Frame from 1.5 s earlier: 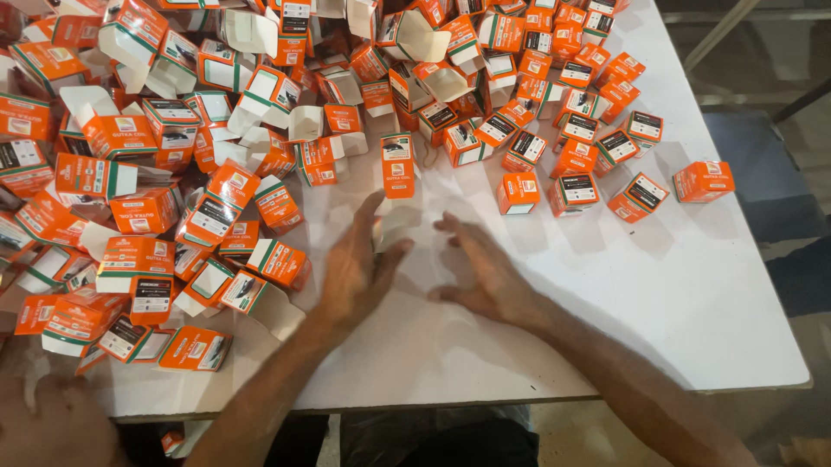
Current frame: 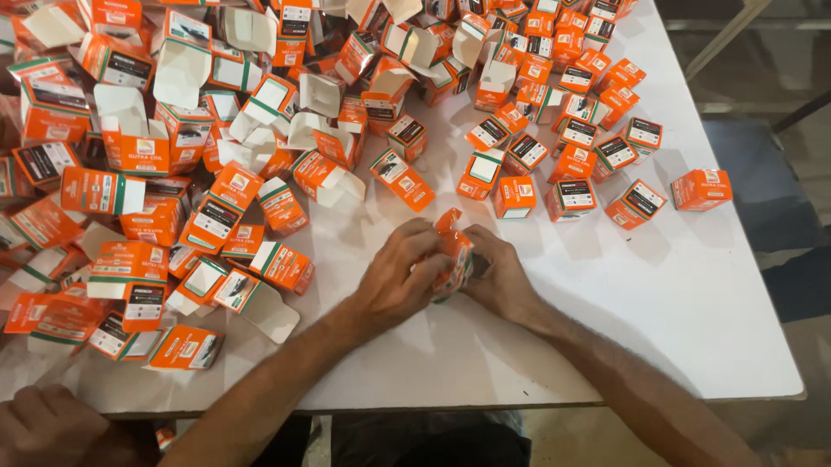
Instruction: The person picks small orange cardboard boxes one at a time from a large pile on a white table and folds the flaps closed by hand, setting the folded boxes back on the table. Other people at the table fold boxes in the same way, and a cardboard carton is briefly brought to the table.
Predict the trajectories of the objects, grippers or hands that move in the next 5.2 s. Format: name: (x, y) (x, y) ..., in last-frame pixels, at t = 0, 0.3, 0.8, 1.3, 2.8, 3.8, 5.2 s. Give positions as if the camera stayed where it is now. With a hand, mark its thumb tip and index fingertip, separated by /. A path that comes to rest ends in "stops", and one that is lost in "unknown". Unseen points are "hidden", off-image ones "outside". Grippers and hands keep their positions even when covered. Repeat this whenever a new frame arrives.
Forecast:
small orange cardboard box: (451, 256) (444, 266) (437, 262) (433, 254) (436, 258) (489, 235) (499, 212)
small orange cardboard box: (403, 180) (403, 180) (403, 180) (403, 180) (403, 180) (381, 175) (397, 187)
left hand: (447, 272)/(446, 253) (442, 272)/(437, 272) (458, 281)/(445, 254) (440, 258)/(425, 215) (433, 279)/(438, 263) (461, 155)/(462, 137) (467, 254)/(465, 220)
right hand: (444, 282)/(443, 251) (446, 284)/(444, 244) (446, 284)/(441, 241) (438, 287)/(441, 244) (445, 283)/(456, 251) (484, 259)/(494, 210) (515, 221)/(520, 177)

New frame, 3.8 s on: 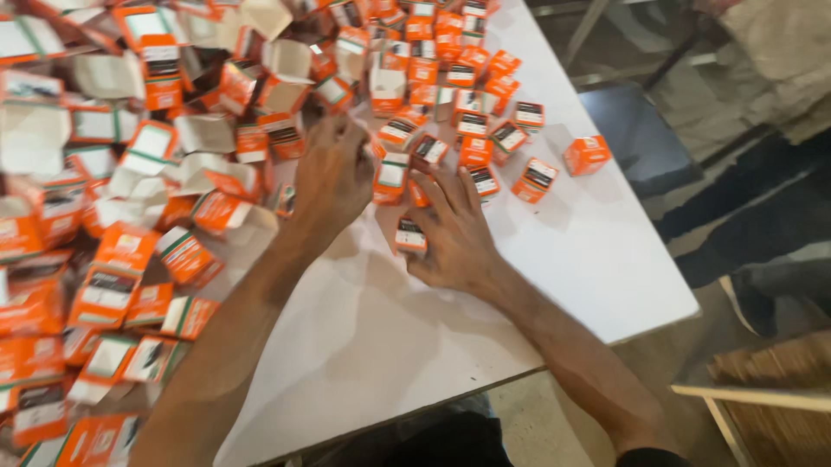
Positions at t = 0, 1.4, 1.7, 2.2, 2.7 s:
small orange cardboard box: (412, 235) (418, 211) (415, 214) stops
small orange cardboard box: (291, 198) (308, 208) stops
left hand: (369, 164)/(364, 147) (394, 258)/(382, 226) stops
right hand: (412, 259)/(410, 211) (433, 216)/(424, 175) (421, 223)/(415, 182) (404, 235)/(405, 193) (408, 235)/(404, 199)

